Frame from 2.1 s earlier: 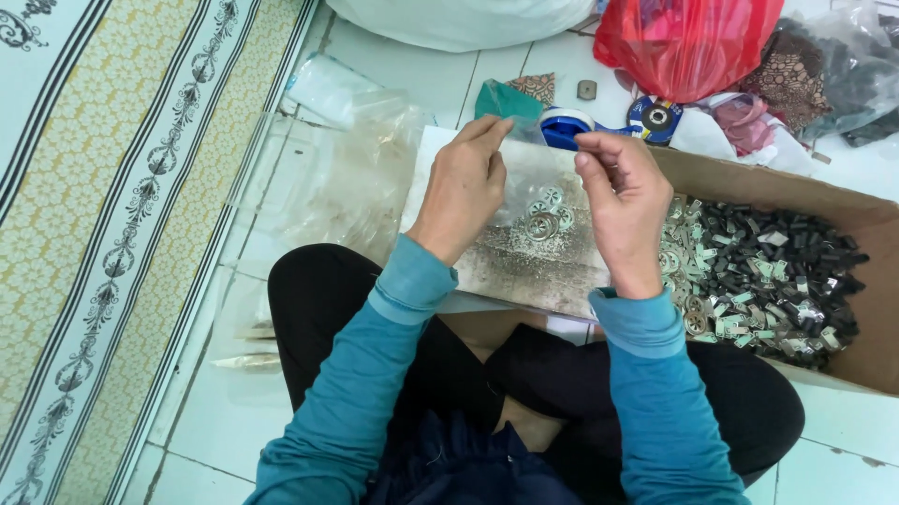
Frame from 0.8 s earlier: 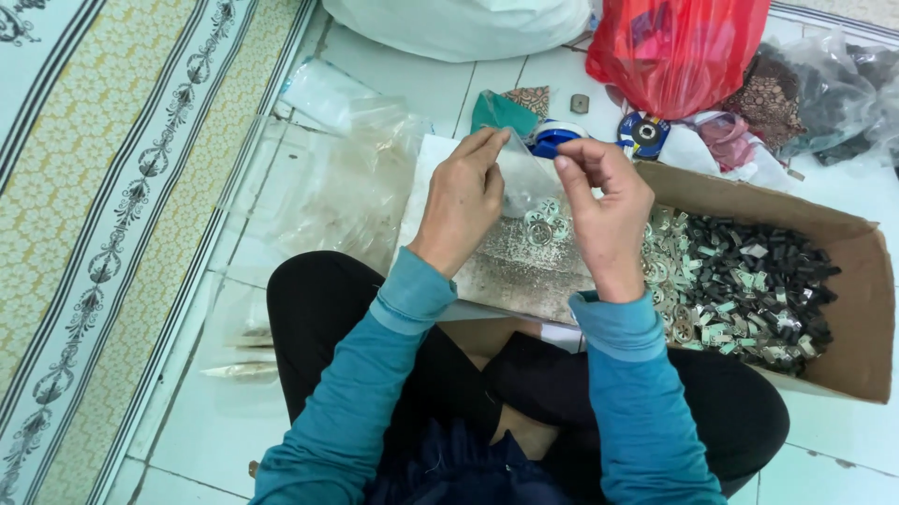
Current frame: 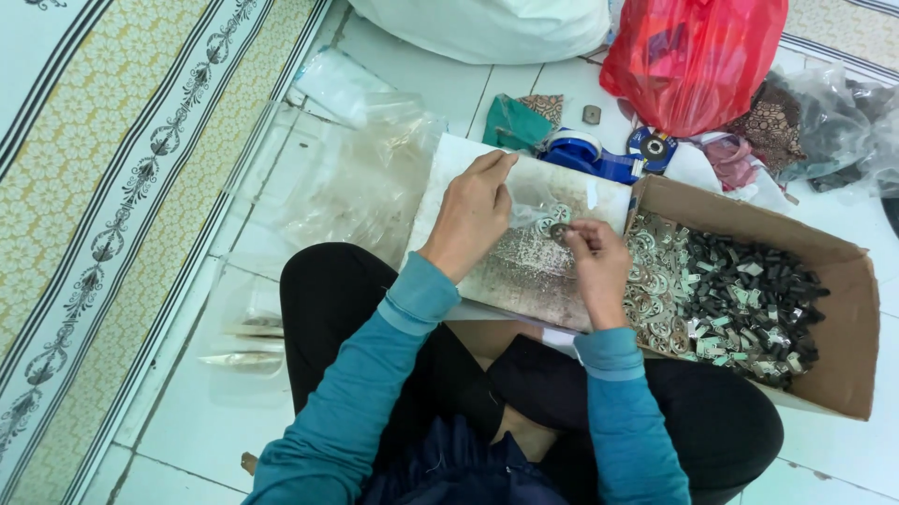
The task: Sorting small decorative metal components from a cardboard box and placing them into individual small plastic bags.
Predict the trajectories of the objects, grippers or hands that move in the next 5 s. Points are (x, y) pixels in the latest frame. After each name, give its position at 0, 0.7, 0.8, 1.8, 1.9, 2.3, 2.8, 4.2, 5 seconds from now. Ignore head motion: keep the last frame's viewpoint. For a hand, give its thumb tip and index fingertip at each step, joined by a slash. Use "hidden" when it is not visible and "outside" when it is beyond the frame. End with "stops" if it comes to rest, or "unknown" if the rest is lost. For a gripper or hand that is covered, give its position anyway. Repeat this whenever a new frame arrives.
small clear plastic bag: (531, 194) (585, 132) (579, 141) (563, 159) (570, 145) (580, 146) (590, 122) (555, 166) (565, 145)
round metal ornament: hidden hidden hidden hidden hidden (558, 214) (568, 231) hidden hidden
left hand: (501, 186)/(514, 153) (561, 128)/(576, 75) (555, 134)/(569, 80) (539, 153)/(555, 114) (548, 141)/(567, 101) (561, 143)/(571, 99) (559, 120)/(576, 66) (528, 157)/(546, 118) (538, 137)/(555, 93)
right hand: (568, 237)/(572, 226) (601, 184)/(604, 169) (575, 219)/(594, 201) (585, 151)/(598, 133) (607, 145)/(612, 132) (545, 222)/(559, 200) (568, 233)/(571, 222) (566, 223)/(575, 211) (566, 181)/(572, 171)

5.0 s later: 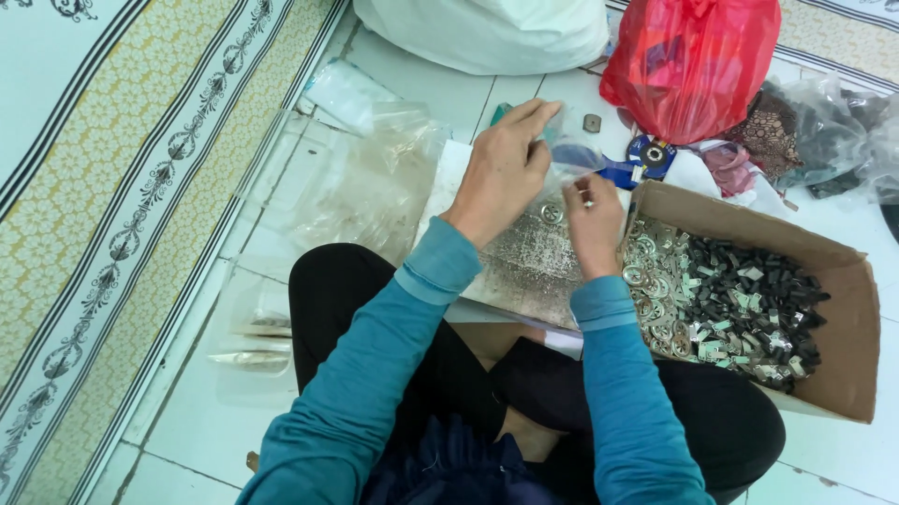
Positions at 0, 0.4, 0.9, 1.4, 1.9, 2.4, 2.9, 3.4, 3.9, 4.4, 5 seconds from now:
small clear plastic bag: (567, 149) (547, 168) (546, 168) (528, 159) (531, 157) (553, 135) (566, 141) (550, 255) (550, 273) (553, 274) (559, 258)
round metal ornament: (552, 213) (557, 215) (593, 153) hidden hidden hidden hidden hidden hidden hidden hidden
left hand: (542, 142)/(557, 99) (524, 149)/(540, 111) (527, 152)/(539, 112) (499, 144)/(511, 102) (440, 161)/(442, 128) (432, 194)/(442, 172) (429, 198)/(438, 177) (473, 214)/(484, 196) (573, 275)/(583, 240) (566, 279)/(584, 248) (542, 273)/(556, 269)
right hand: (568, 186)/(575, 176) (545, 218)/(560, 203) (605, 154)/(613, 135) (510, 199)/(535, 151) (532, 158)/(537, 148) (558, 143)/(571, 138) (583, 111)/(589, 106) (579, 301)/(578, 289) (586, 319)/(574, 301) (574, 317)/(563, 307) (586, 299)/(580, 290)

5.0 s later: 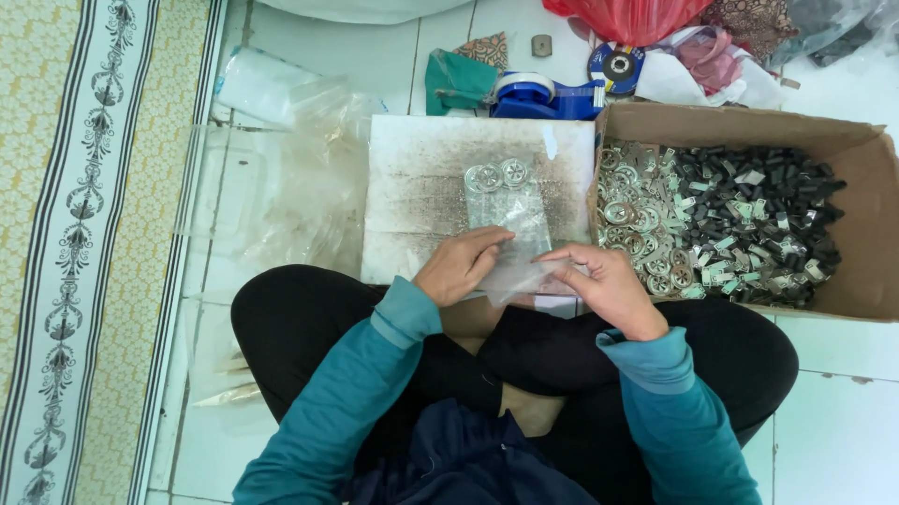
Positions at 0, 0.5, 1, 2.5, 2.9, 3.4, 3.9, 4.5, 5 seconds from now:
small clear plastic bag: (508, 227) (506, 221) (506, 221) (501, 209) (502, 208) (503, 202) stops
left hand: (496, 248)/(513, 237) (488, 242)/(492, 252) (480, 235)/(484, 245) (505, 262)/(512, 244) (504, 250)/(502, 229) (479, 208)/(476, 210) (488, 220)/(494, 219) (497, 233)/(493, 226) (487, 215)/(484, 211)
right hand: (544, 270)/(536, 261) (539, 230)/(531, 233) (527, 219)/(533, 218) (520, 228)/(519, 218) (529, 237)/(526, 229) (528, 213)/(534, 198) (522, 209)/(529, 205) (520, 238)/(525, 218) (527, 212)/(538, 211)

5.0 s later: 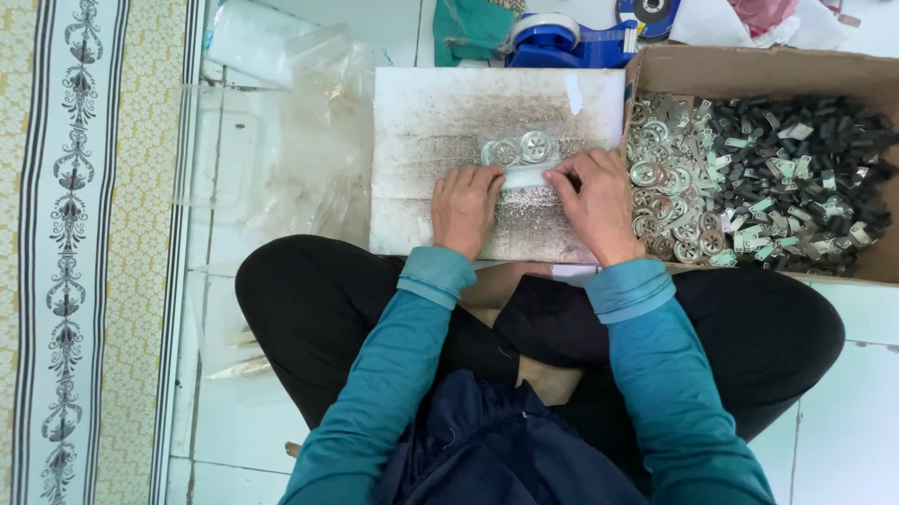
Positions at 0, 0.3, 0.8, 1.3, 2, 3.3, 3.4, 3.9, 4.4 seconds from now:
strip of clear tape: hidden hidden hidden hidden hidden (606, 29) (606, 28) (621, 27) (646, 7)
left hand: (503, 180)/(500, 175) (501, 184)/(507, 179) (506, 183)/(501, 177) (497, 178)/(499, 170) (504, 187)/(524, 174) (490, 194)/(525, 180) (492, 193)/(524, 179) (489, 198)/(523, 180) (490, 201)/(521, 183)
right hand: (547, 175)/(560, 174) (553, 175)/(554, 169) (550, 176)/(554, 169) (546, 169)/(566, 172) (562, 153)/(577, 154) (630, 22)/(627, 26) (630, 25)/(626, 29) (644, 38)/(648, 14) (652, 14)/outside

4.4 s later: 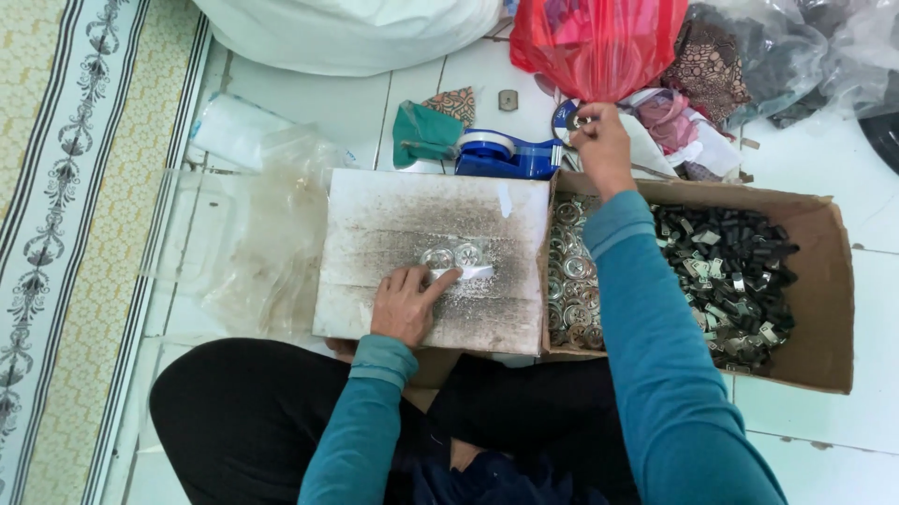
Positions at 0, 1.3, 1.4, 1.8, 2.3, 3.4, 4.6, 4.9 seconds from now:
small clear plastic bag: (458, 262) (436, 260) (435, 263) (448, 267) (446, 263) (185, 388) (187, 366) (187, 369)
strip of clear tape: (567, 129) (455, 252) hidden hidden hidden hidden hidden hidden
left hand: (429, 285)/(458, 271) (432, 283)/(451, 272) (431, 283)/(451, 272) (435, 281)/(445, 264) (436, 252)/(442, 252) (180, 368)/(182, 376) (156, 366)/(168, 348) (181, 394)/(162, 373)
right hand: (573, 135)/(580, 117) (469, 261)/(452, 240) (471, 269)/(455, 238) (466, 288)/(471, 267) (456, 276)/(460, 277) (203, 373)/(208, 369) (229, 353)/(225, 344) (229, 358)/(229, 346)

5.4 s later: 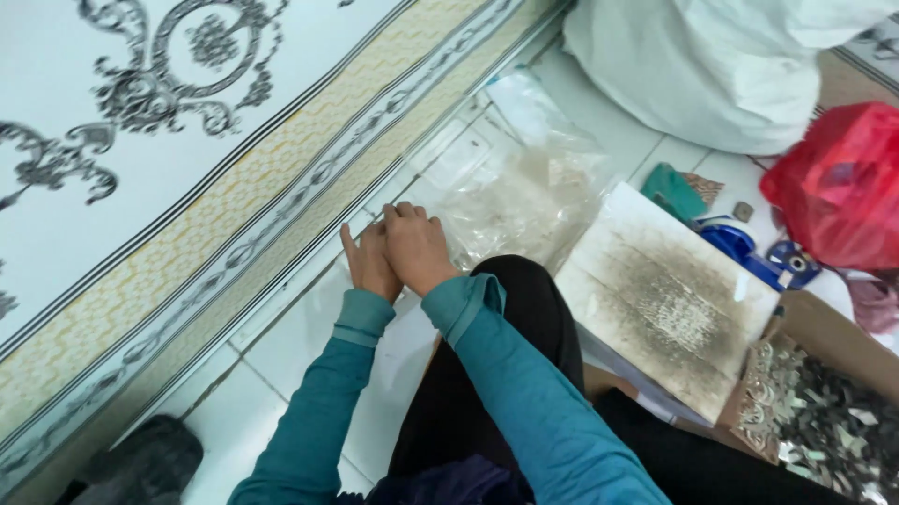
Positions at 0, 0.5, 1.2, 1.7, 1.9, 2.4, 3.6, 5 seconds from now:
teal and patterned cloth: (678, 194) (678, 194) (681, 197) (729, 281) (737, 314) (698, 313) (759, 268) (681, 260)
left hand: (404, 246)/(402, 234) (681, 219)/(681, 218) (690, 217)/(657, 229) (788, 308)/(779, 316) (760, 322)/(759, 288) (712, 318)/(698, 311) (765, 251)/(761, 244) (684, 221)/(689, 230)
right hand: (395, 233)/(388, 213) (726, 253)/(725, 239) (709, 281)/(714, 272) (744, 294)/(760, 270) (755, 317)/(756, 305) (707, 332)/(707, 324) (812, 283)/(820, 264) (727, 295)/(727, 279)

